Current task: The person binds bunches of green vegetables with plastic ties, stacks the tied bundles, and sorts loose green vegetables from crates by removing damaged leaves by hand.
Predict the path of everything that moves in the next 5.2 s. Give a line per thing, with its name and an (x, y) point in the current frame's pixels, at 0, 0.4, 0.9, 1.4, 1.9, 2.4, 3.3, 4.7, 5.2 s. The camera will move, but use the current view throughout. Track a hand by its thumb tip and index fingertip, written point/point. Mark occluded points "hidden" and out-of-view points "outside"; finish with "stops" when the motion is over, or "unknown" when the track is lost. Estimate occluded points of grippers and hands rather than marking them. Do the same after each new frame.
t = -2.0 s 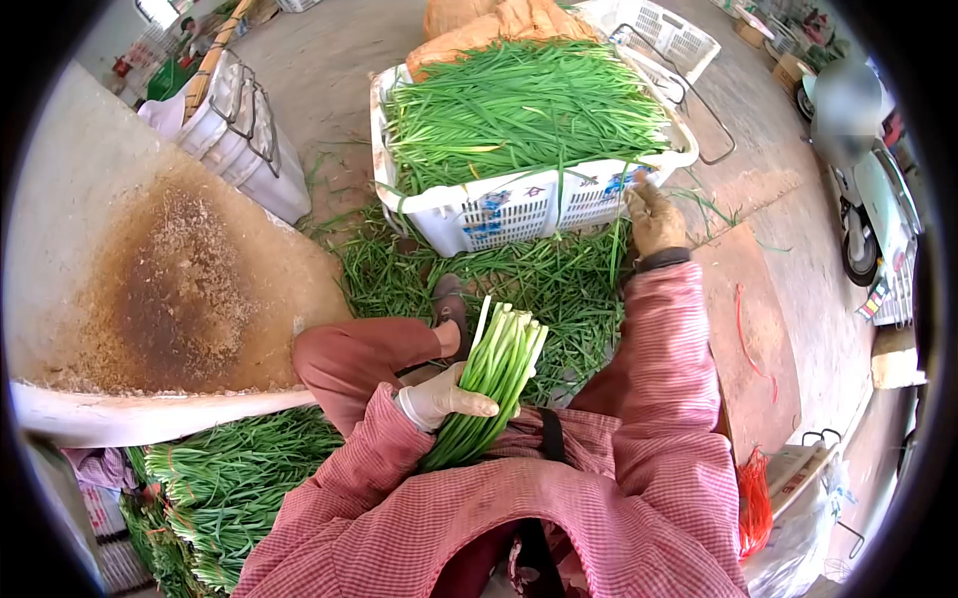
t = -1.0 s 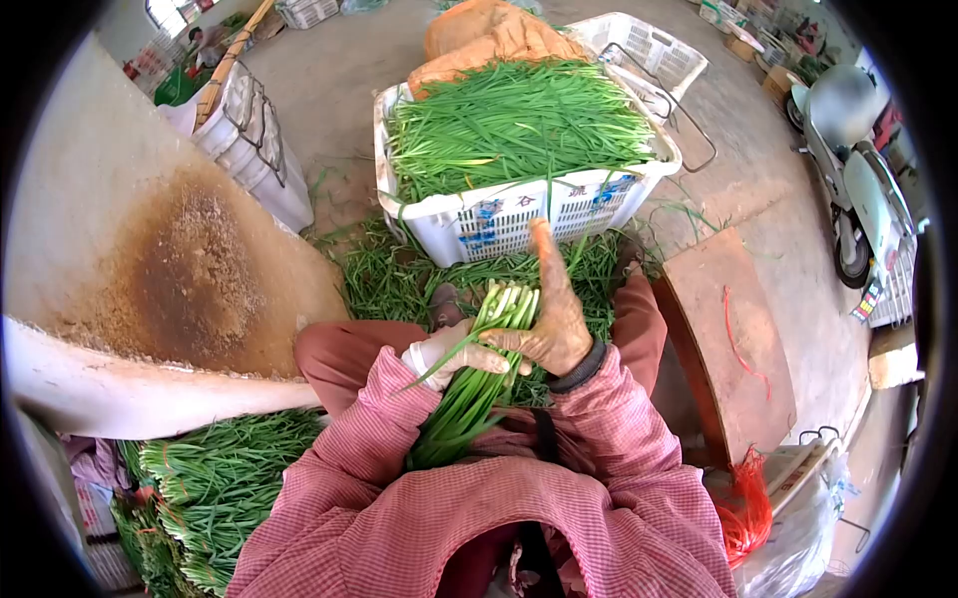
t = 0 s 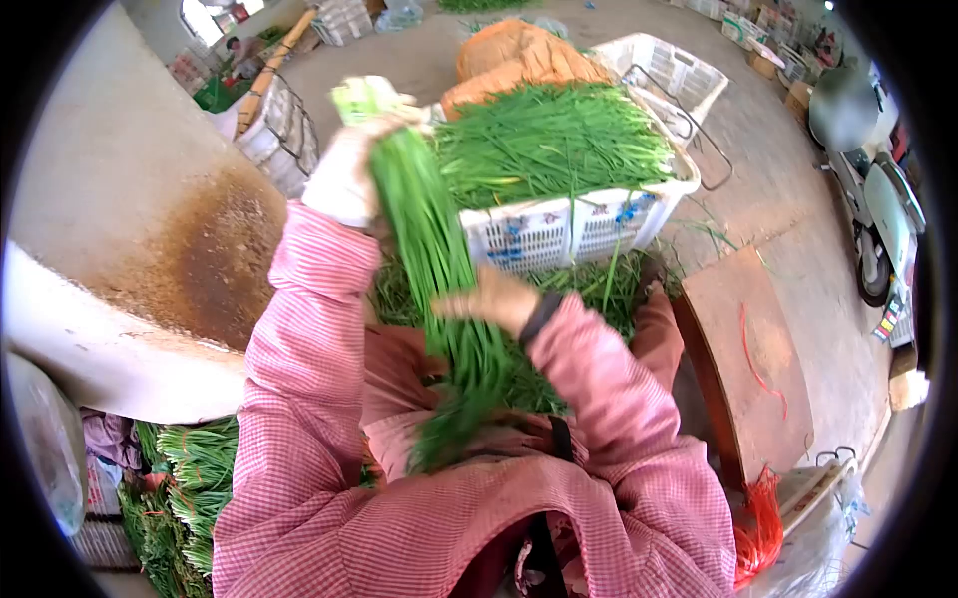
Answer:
bunch of green chives: (431, 247) (314, 252) (259, 285) (219, 301) (489, 343) (531, 351) (735, 372) hidden hidden
left hand: (401, 123)/(406, 109) (256, 176)/(254, 169) (250, 215)/(249, 207) (256, 275)/(274, 237) (452, 261)/(440, 232) (470, 260)/(469, 243) (396, 227)/(394, 217) (418, 209)/(401, 200) (416, 209)/(399, 198)
right hand: (445, 305)/(436, 273) (561, 271)/(567, 248) (488, 265)/(502, 228) (349, 289)/(329, 250) (547, 384)/(553, 325) (549, 390)/(562, 337) (739, 353)/(759, 369) (442, 145)/(433, 122) (450, 90)/(449, 91)

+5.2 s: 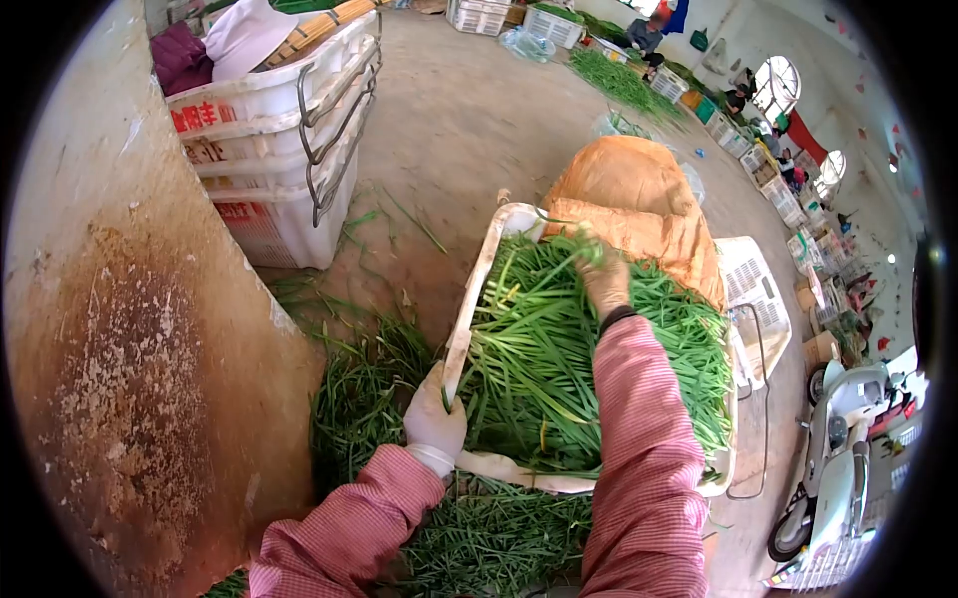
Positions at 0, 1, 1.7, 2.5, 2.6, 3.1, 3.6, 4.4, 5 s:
bunch of green chives: hidden (550, 363) (594, 375) (705, 478) (719, 476) (697, 442) hidden outside outside
left hand: (453, 399)/(437, 362) (453, 396)/(438, 362) (483, 367)/(466, 347) (725, 561)/(745, 457) (722, 556)/(745, 451) (703, 477)/(685, 374) outside/(687, 419) outside outside
right hand: (596, 238)/(590, 232) (498, 379)/(488, 346) (570, 378)/(590, 315) (694, 531)/(717, 470) (687, 538)/(715, 481) (687, 469)/(736, 414) unknown

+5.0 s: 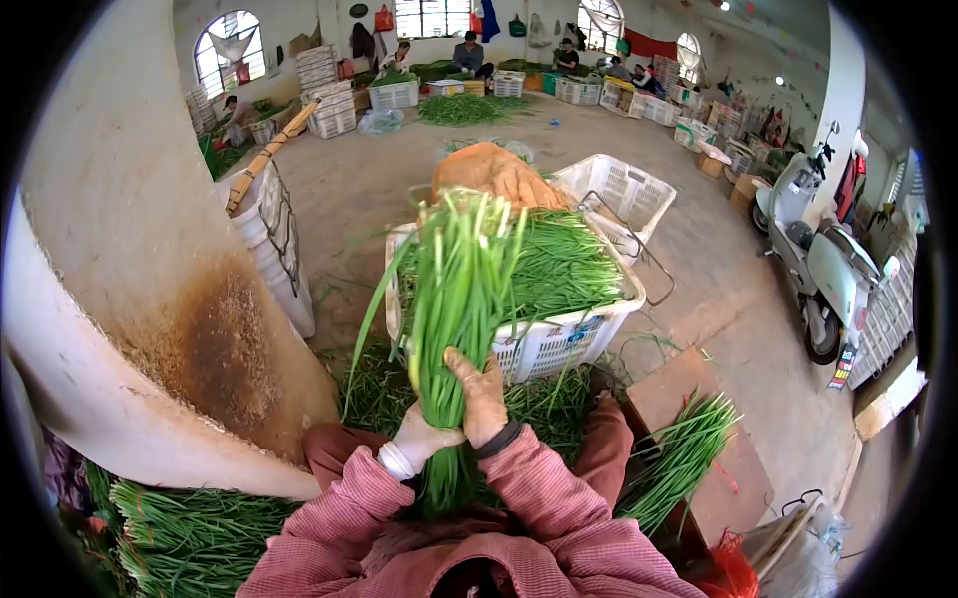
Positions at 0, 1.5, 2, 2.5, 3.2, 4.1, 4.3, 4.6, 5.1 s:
bunch of green chives: (454, 329) (410, 506) (401, 513) (387, 481) (401, 487) (410, 496) (412, 500) stops
left hand: (466, 436)/(455, 388) (370, 570)/(359, 544) (359, 570)/(341, 534) (365, 544)/(330, 511) (367, 544)/(340, 515) (360, 545)/(340, 515) (354, 543)/(345, 513) (350, 546)/(342, 516) outside/(391, 563)
right hand: (450, 354)/(462, 336) (475, 465)/(478, 410) (497, 422)/(487, 423) (423, 490)/(426, 481) (464, 470)/(481, 426) (520, 435)/(506, 438) (535, 411)/(541, 383) (433, 434)/(434, 436) (488, 393)/(479, 390)

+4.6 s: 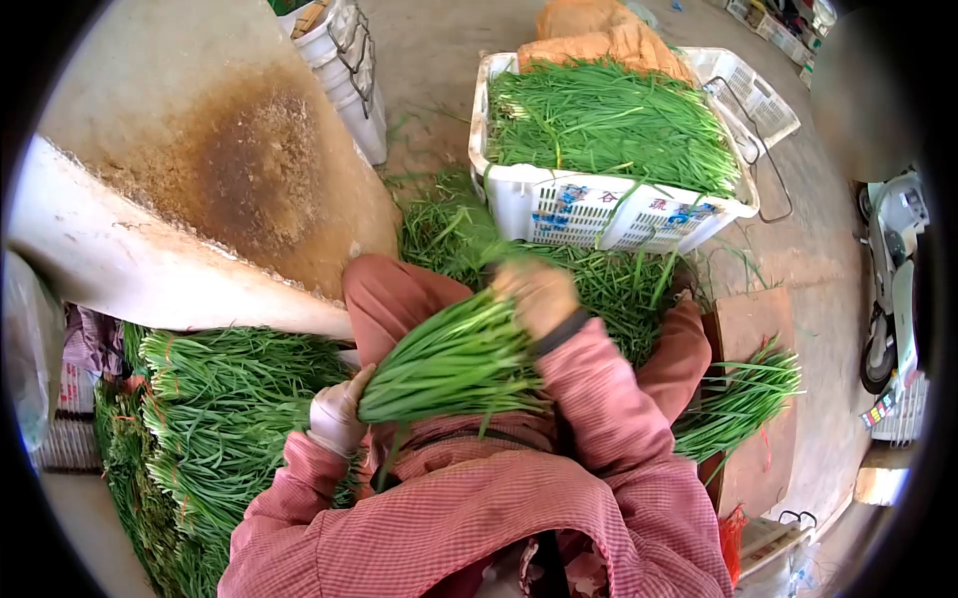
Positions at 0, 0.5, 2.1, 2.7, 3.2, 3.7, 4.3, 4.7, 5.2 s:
bunch of green chives: (446, 366) (449, 363) (448, 357) (457, 365) (460, 371) (450, 356) (506, 347) (518, 370) (487, 337)
left hand: (373, 406)/(371, 369) (392, 476)/(415, 433) (408, 467)/(422, 428) (408, 468)/(417, 446) (419, 464)/(415, 428) (402, 461)/(407, 421) (392, 434)/(411, 383) (465, 411)/(501, 358) (471, 389)/(458, 349)
right hand: (505, 284)/(505, 286) (583, 248)/(572, 242) (542, 304)/(549, 268) (593, 257)/(596, 249) (593, 270)/(598, 262) (636, 254)/(654, 241) (541, 278)/(499, 268) (577, 265)/(522, 281) (525, 337)/(538, 334)

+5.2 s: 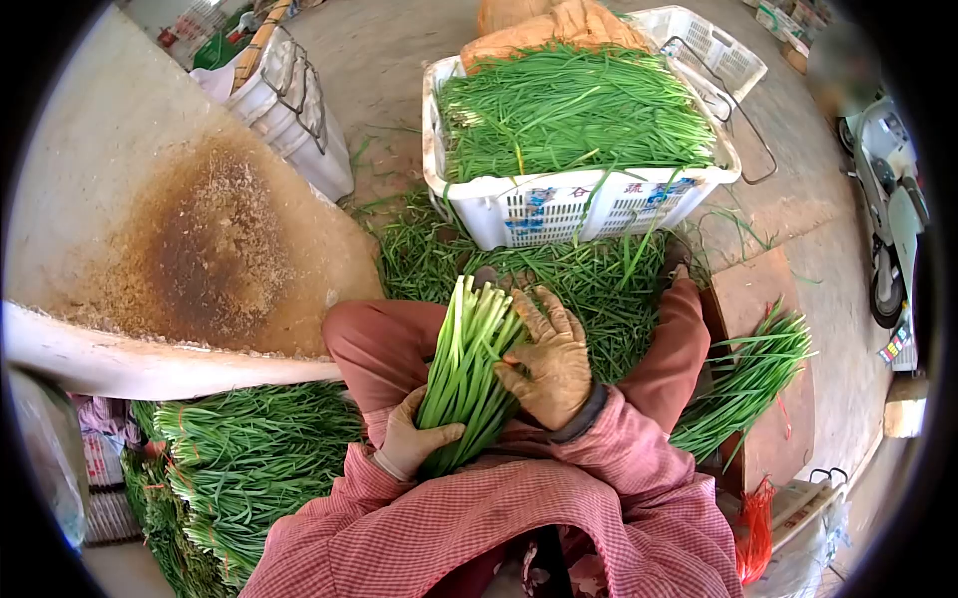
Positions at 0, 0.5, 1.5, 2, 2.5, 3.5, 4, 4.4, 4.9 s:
bunch of green chives: (467, 377) (457, 378) (451, 363) (489, 206) (402, 242) (435, 393) (443, 392) (448, 403) (465, 408)
left hand: (461, 429)/(444, 388) (432, 424)/(447, 396) (432, 429)/(462, 378) (494, 293)/(466, 228) (314, 295)/(371, 224) (425, 463)/(461, 404) (452, 452)/(478, 382) (442, 476)/(469, 396) (443, 480)/(468, 413)
right hand: (504, 374)/(516, 368) (623, 313)/(632, 289) (560, 366)/(536, 334) (434, 273)/(430, 191) (370, 322)/(347, 173) (483, 407)/(488, 430) (545, 360)/(541, 345) (546, 372)/(559, 339) (592, 307)/(599, 280)

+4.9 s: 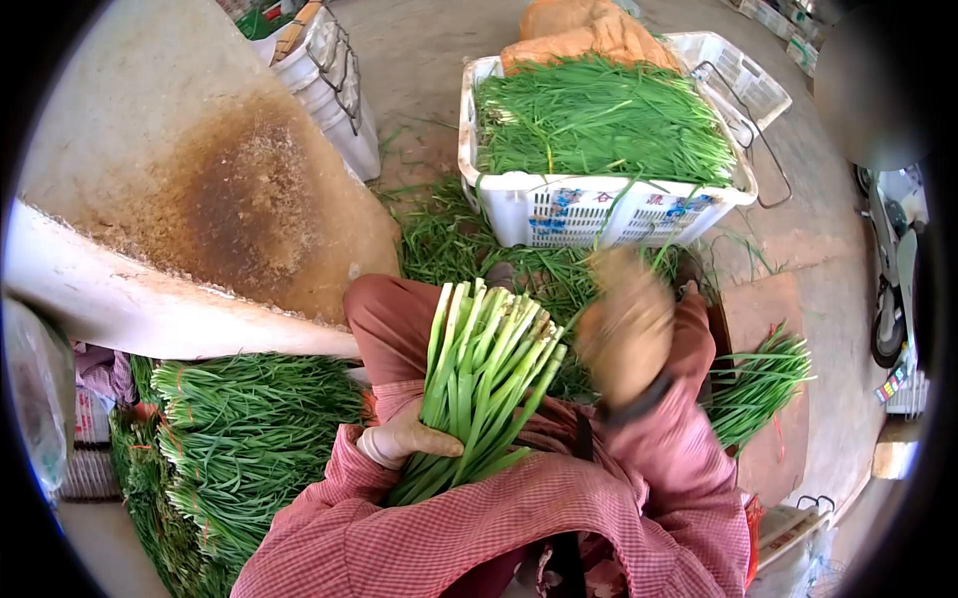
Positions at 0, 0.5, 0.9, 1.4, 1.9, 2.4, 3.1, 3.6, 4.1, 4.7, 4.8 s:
bunch of green chives: (476, 392) (531, 332) (668, 339) (736, 402) (736, 401) (762, 410) stops
bunch of green chives: hidden hidden hidden hidden hidden hidden hidden (688, 96) (674, 84) (655, 82) (657, 83)
left hand: (458, 451)/(487, 389) (547, 382)/(559, 343) (706, 391)/(732, 340) (764, 411)/(761, 368) (584, 181)/(579, 152) (476, 165)/(458, 149) (470, 161)/(456, 140) (716, 132)/(719, 97) (687, 97)/(671, 75) (644, 109)/(641, 68) (644, 111)/(639, 68)
right hand: (615, 296)/(625, 270) (549, 372)/(549, 328) (728, 360)/(736, 335) (781, 391)/(795, 405) (780, 390)/(796, 412) (733, 224)/(749, 194) (637, 202)/(636, 196) (638, 270)/(652, 233) (655, 271)/(657, 247) (654, 77)/(685, 56) (648, 77)/(671, 58)

